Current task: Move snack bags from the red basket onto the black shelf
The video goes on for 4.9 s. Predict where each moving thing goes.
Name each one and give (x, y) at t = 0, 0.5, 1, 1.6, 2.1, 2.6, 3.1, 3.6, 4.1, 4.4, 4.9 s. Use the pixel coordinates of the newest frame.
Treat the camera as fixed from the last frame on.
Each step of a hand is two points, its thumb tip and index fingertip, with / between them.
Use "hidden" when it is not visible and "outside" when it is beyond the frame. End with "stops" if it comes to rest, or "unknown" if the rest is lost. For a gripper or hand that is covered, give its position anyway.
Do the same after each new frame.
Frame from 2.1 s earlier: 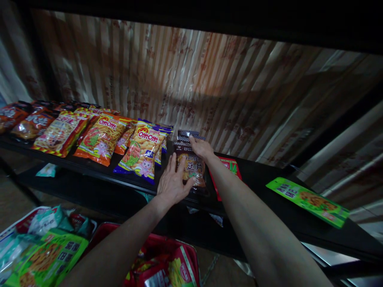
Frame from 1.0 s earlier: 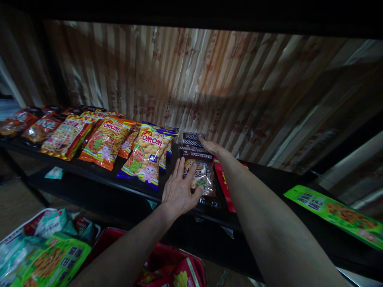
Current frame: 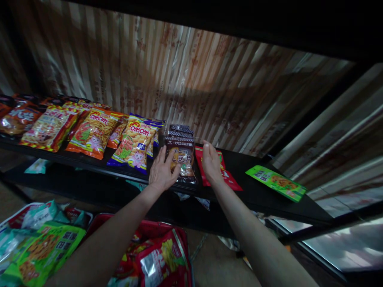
left hand: (177, 165)/(173, 150) (171, 176)/(170, 162) (167, 183)/(165, 168) (163, 174)/(168, 162) (164, 173)/(169, 162) (165, 176)/(168, 164) (164, 182)/(166, 169) (162, 178)/(166, 165) (163, 176)/(166, 163) (166, 175)/(167, 162) (169, 167)/(167, 153)
right hand: (207, 144)/(201, 141) (193, 171)/(197, 162) (187, 175)/(189, 164) (186, 182)/(189, 167) (186, 184)/(191, 169) (188, 187)/(192, 171) (184, 189)/(188, 172) (187, 176)/(191, 168) (187, 173)/(191, 165) (186, 165)/(192, 159) (188, 150)/(193, 151)

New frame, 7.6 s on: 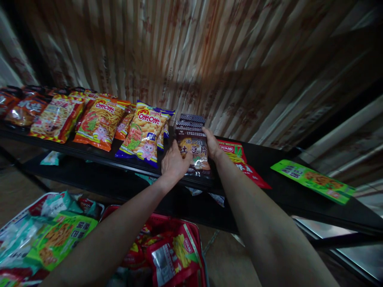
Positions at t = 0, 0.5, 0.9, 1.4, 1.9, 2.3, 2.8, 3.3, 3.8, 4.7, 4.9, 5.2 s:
left hand: (189, 151)/(175, 140) (190, 152)/(173, 141) (191, 157)/(177, 141) (191, 151)/(177, 138) (188, 148)/(178, 138) (187, 149)/(177, 138) (189, 149)/(174, 138) (189, 150)/(175, 138) (190, 150)/(176, 139) (186, 152)/(174, 140) (186, 157)/(174, 142) (185, 170)/(177, 152)

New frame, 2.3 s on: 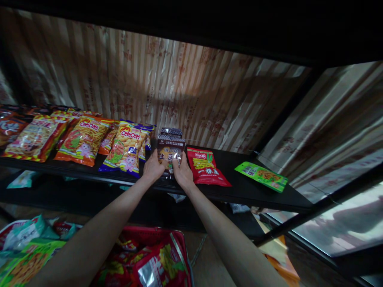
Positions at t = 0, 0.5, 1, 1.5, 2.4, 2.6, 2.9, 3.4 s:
left hand: (165, 159)/(157, 149) (167, 158)/(155, 149) (167, 159)/(156, 150) (168, 159)/(156, 150) (164, 161)/(154, 151) (164, 165)/(154, 153) (163, 177)/(156, 161) (155, 192)/(160, 175)
right hand: (175, 158)/(183, 152) (175, 158)/(184, 152) (175, 159)/(182, 153) (175, 159)/(183, 153) (174, 164)/(184, 154) (174, 164)/(184, 155) (174, 166)/(185, 156) (175, 181)/(180, 168)

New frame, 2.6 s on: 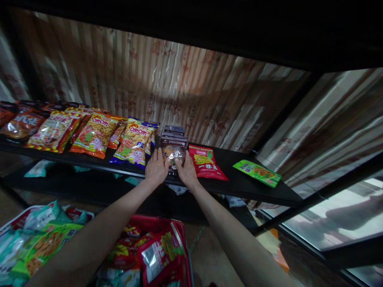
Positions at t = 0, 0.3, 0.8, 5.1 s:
red onion stick snack bag: (162, 253) (162, 253) (162, 253) (181, 256)
left hand: (168, 160)/(159, 149) (167, 170)/(161, 156) (160, 182)/(164, 168) (171, 283)/(173, 267)
right hand: (177, 159)/(186, 151) (177, 160)/(187, 152) (178, 173)/(182, 162) outside/(185, 283)

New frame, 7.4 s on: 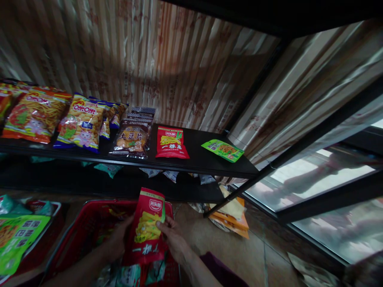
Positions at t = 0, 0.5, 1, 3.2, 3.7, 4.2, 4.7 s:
red onion stick snack bag: (147, 227) (151, 233) (151, 227) (148, 220) (169, 194) (180, 185) (174, 190)
left hand: (141, 214)/(151, 220) (144, 219)/(146, 222) (143, 207)/(146, 208) unknown
right hand: (157, 223)/(155, 217) (163, 231)/(158, 222) (164, 230)/(158, 225) (159, 224)/(153, 218) (189, 186)/(182, 184) (194, 182)/(187, 176) (225, 156)/(225, 150)

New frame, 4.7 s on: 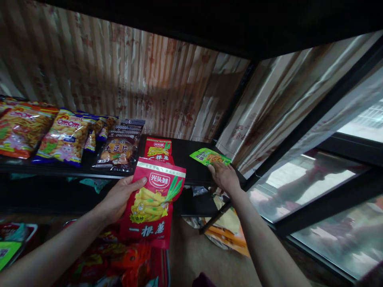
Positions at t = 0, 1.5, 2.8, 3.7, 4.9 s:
red onion stick snack bag: (153, 203) (167, 174) (171, 185) (169, 194) (171, 200)
left hand: (150, 180)/(153, 179) (163, 156)/(165, 156) (170, 167)/(170, 163) (165, 170)/(166, 168) (165, 191)/(167, 189)
right hand: (209, 164)/(211, 158) (197, 170)/(197, 163) (184, 184)/(182, 178) (187, 183)/(182, 180) (188, 183)/(186, 183)

